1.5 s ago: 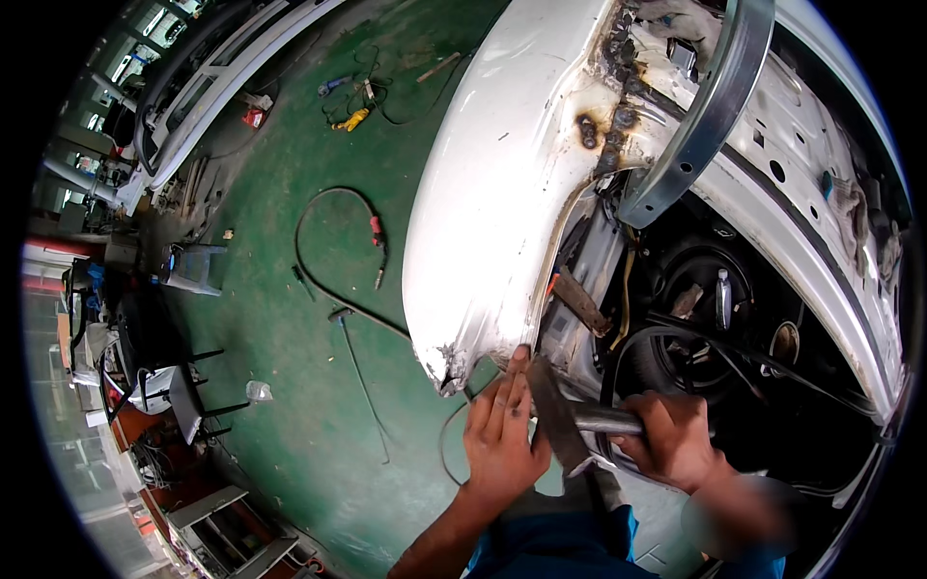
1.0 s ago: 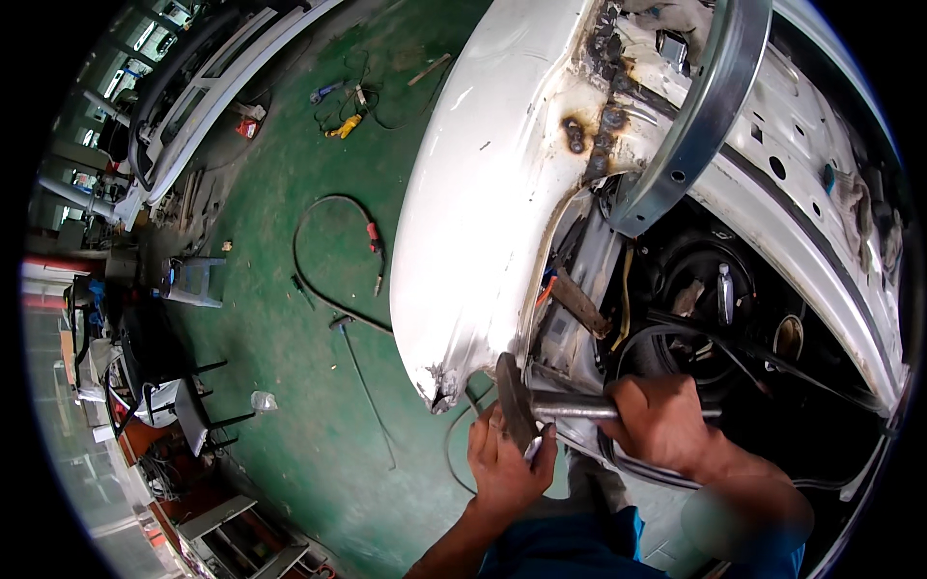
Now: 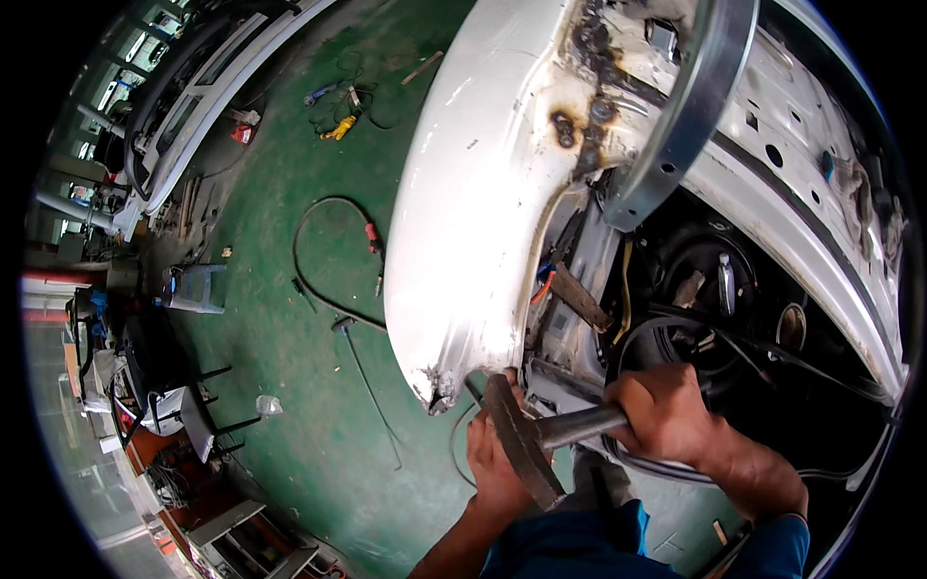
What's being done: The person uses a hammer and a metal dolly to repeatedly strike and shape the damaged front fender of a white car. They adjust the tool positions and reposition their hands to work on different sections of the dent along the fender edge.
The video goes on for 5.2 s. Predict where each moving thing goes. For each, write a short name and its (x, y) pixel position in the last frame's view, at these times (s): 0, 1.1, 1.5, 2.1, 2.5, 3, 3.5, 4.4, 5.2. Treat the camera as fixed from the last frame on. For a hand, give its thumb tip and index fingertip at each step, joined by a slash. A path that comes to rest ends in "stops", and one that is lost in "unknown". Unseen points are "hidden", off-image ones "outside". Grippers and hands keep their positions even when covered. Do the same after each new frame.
cross-peen body hammer with steel handle: (559, 430) (620, 383) (593, 394) (613, 413) (577, 413) (584, 456) (633, 372) (627, 371) (557, 426)
left hand: (543, 434)/(518, 396) (540, 433)/(526, 390) (535, 436)/(526, 394) (544, 438)/(529, 399) (547, 445)/(530, 407) (413, 441)/(388, 415) (465, 334)/(386, 294) (469, 342)/(383, 307) (481, 373)/(399, 347)
right hand: (605, 416)/(626, 394) (581, 404)/(579, 410) (554, 411)/(557, 415) (596, 420)/(613, 395) (601, 427)/(609, 403) (596, 478)/(605, 462) (634, 412)/(622, 403) (645, 424)/(640, 405) (583, 434)/(606, 390)

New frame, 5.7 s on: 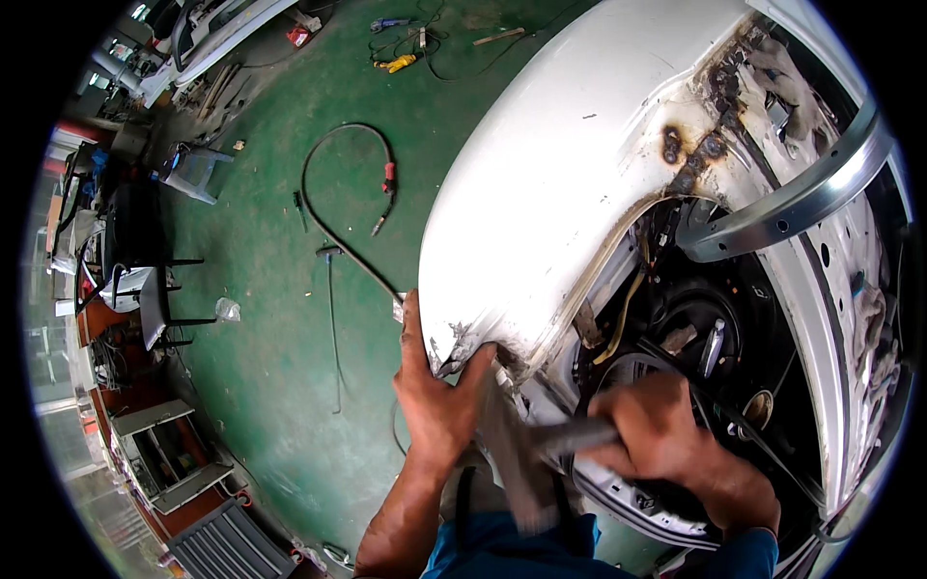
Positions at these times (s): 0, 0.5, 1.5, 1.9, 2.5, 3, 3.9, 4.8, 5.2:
cross-peen body hammer with steel handle: (553, 440) (544, 394) (601, 320) (595, 298) (569, 296) (557, 326) (535, 323) (553, 296) (551, 318)
left hand: (489, 349)/(411, 296) (484, 344)/(405, 290) (447, 306)/(428, 249) (505, 209)/(447, 163) (495, 206)/(447, 166) (492, 207)/(450, 167) (484, 201)/(449, 165) (465, 195)/(440, 165) (473, 202)/(443, 173)
right hand: (569, 453)/(606, 414) (568, 428)/(609, 408) (609, 366)/(611, 357) (599, 345)/(595, 314) (580, 330)/(561, 283) (570, 351)/(547, 309) (540, 341)/(528, 301) (562, 315)/(571, 299) (536, 322)/(536, 303)

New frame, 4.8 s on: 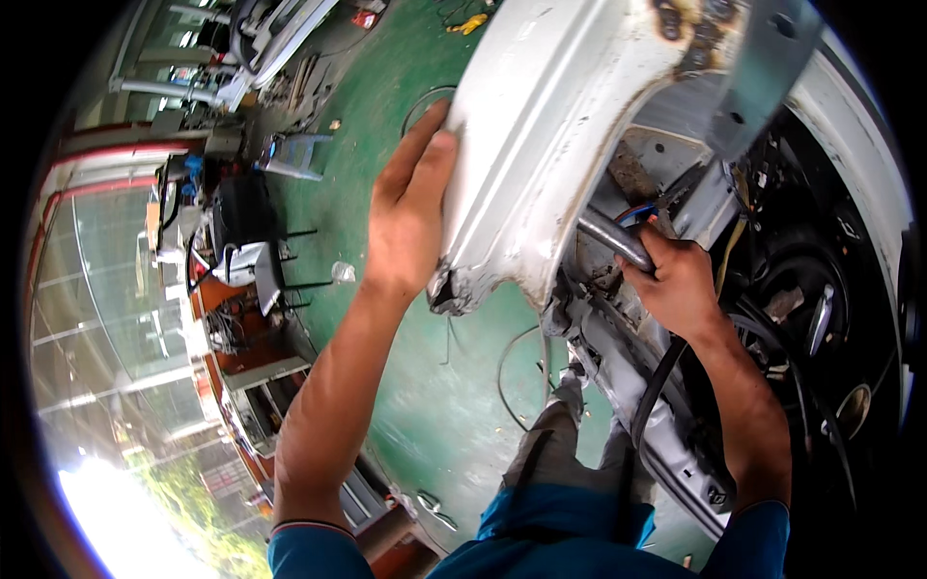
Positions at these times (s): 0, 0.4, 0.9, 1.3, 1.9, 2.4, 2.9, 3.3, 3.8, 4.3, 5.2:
cross-peen body hammer with steel handle: (611, 236) (610, 261) (598, 264) (601, 257) (586, 275) (587, 273) (611, 247) (602, 262) (606, 274) hidden hidden
left hand: (443, 131)/(441, 108) (449, 135)/(447, 115) (444, 131)/(442, 115) (433, 135)/(445, 120) (431, 133)/(443, 120) (431, 136)/(441, 121) (431, 138)/(441, 129) (438, 138)/(445, 128) (442, 138)/(444, 129) (448, 142)/(437, 128) (445, 137)/(451, 136)
right hand: (624, 259)/(633, 240) (594, 266)/(592, 245) (586, 272)/(585, 252) (596, 272)/(594, 247) (583, 283)/(587, 263) (584, 280)/(585, 254) (607, 260)/(610, 242) (586, 270)/(595, 253) (591, 295)/(583, 258) (593, 289)/(586, 257) (632, 259)/(603, 225)

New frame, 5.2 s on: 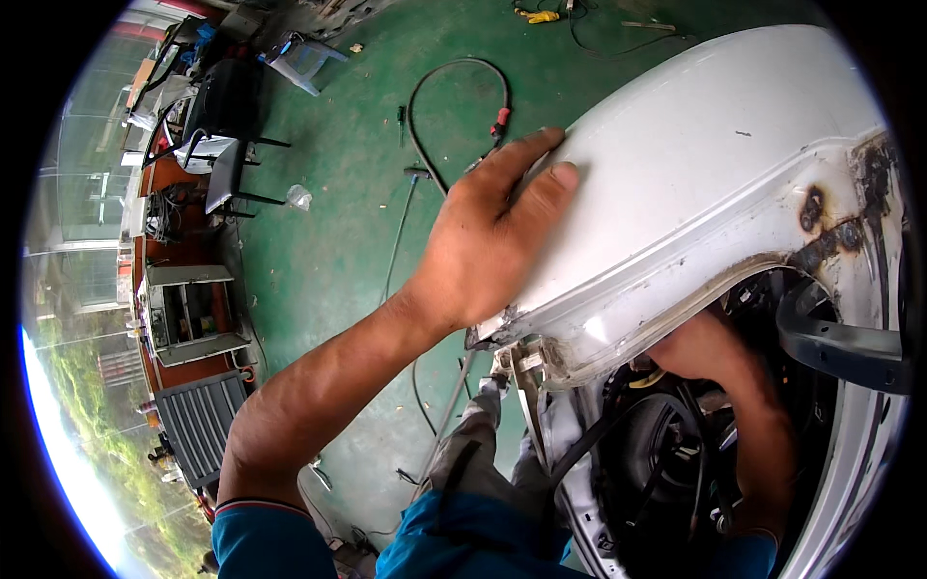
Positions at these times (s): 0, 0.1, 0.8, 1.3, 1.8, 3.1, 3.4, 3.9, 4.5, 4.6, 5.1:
cross-peen body hammer with steel handle: hidden hidden hidden hidden hidden (663, 384) (647, 428) (644, 492) (666, 563) outside outside
heavy square-headed sledge hammer: hidden hidden hidden hidden hidden (660, 483) (660, 483) (654, 467) (673, 504) (657, 523) (506, 458)
left hand: (574, 171)/(546, 153) (577, 177)/(550, 153) (574, 171)/(548, 149) (581, 180)/(550, 152) (574, 176)/(548, 154) (551, 162)/(540, 141) (530, 143)/(535, 132) (513, 152)/(520, 145) (565, 512)/(573, 487) (593, 541)/(604, 513) (521, 475)/(518, 460)
right hand: (635, 341)/(621, 297) (645, 336)/(635, 289) (645, 343)/(636, 304) (643, 326)/(632, 291) (649, 312)/(645, 288) (631, 400)/(638, 404) (621, 439)/(622, 447) (628, 501)/(646, 493) (633, 571)/(639, 565) outside (580, 578)/(584, 567)

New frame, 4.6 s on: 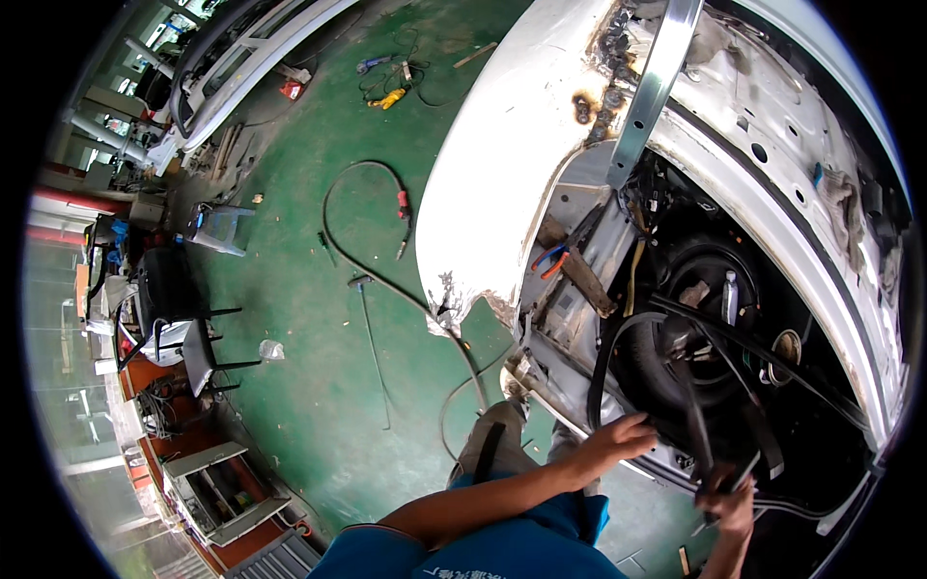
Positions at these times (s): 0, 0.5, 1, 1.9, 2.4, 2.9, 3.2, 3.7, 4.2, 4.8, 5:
cross-peen body hammer with steel handle: (744, 472) (699, 467) (677, 445) (575, 407) (477, 361) (471, 366) (453, 345) (477, 385) (546, 437) (634, 407) (625, 380)
heavy square-headed sledge hammer: (687, 391) (514, 394) (499, 353) (435, 414) (352, 367) (326, 333) (322, 327) (327, 336) (378, 377) (467, 369) (477, 365)
left hand: (646, 438)/(645, 420) (543, 413)/(534, 406) (508, 380)/(499, 364) (441, 421)/(431, 411) (357, 381)/(351, 374) (331, 344)/(324, 342) (327, 339)/(321, 336) (331, 349)/(325, 345) (378, 388)/(383, 367) (468, 383)/(464, 368) (473, 380)/(468, 365)
right hand: (701, 503)/(704, 493) (662, 476)/(659, 467) (639, 462)/(638, 454) (563, 443)/(559, 442) (444, 383)/(443, 384) (428, 378)/(431, 382) (417, 362)/(419, 367) (429, 376)/(435, 380) (508, 442)/(503, 448) (606, 427)/(603, 440) (600, 404)/(600, 417)

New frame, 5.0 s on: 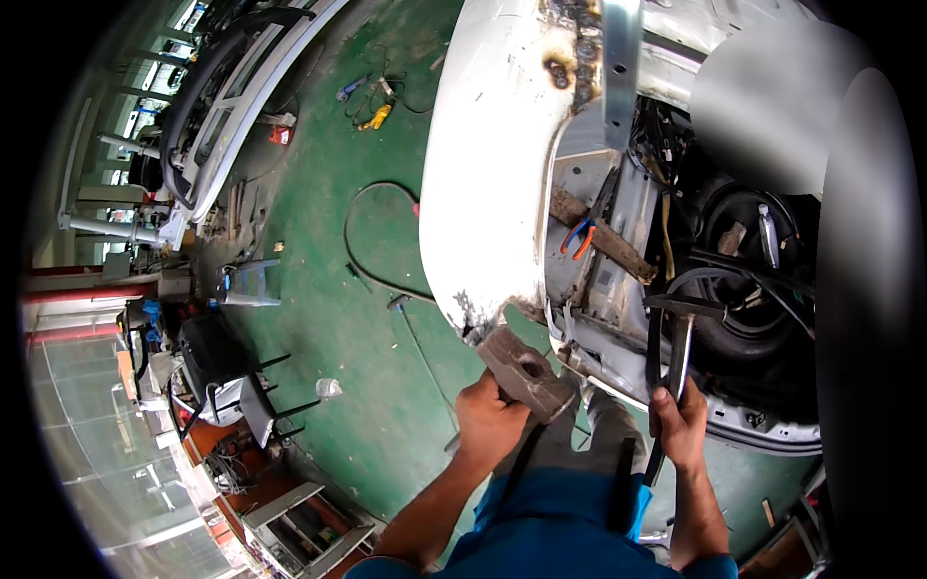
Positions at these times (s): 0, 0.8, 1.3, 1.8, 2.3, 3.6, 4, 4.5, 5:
cross-peen body hammer with steel handle: (679, 355) (621, 256) hidden hidden hidden hidden hidden hidden hidden
heavy square-headed sledge hammer: (519, 378) (548, 389) (561, 388) (561, 386) (560, 386) (565, 392) stops
left hand: (521, 391)/(513, 376) (565, 382)/(529, 367) (571, 385)/(531, 369) (566, 378)/(530, 362) (567, 378)/(534, 365) (571, 383)/(538, 373) stops
right hand: (658, 387)/(660, 399) (616, 281)/(625, 279) (603, 262)/(580, 245) (614, 260)/(581, 242) (620, 257)/(595, 243) (618, 243)/(593, 232) (621, 242)/(601, 230) (625, 238)/(604, 225) (618, 268)/(599, 263)

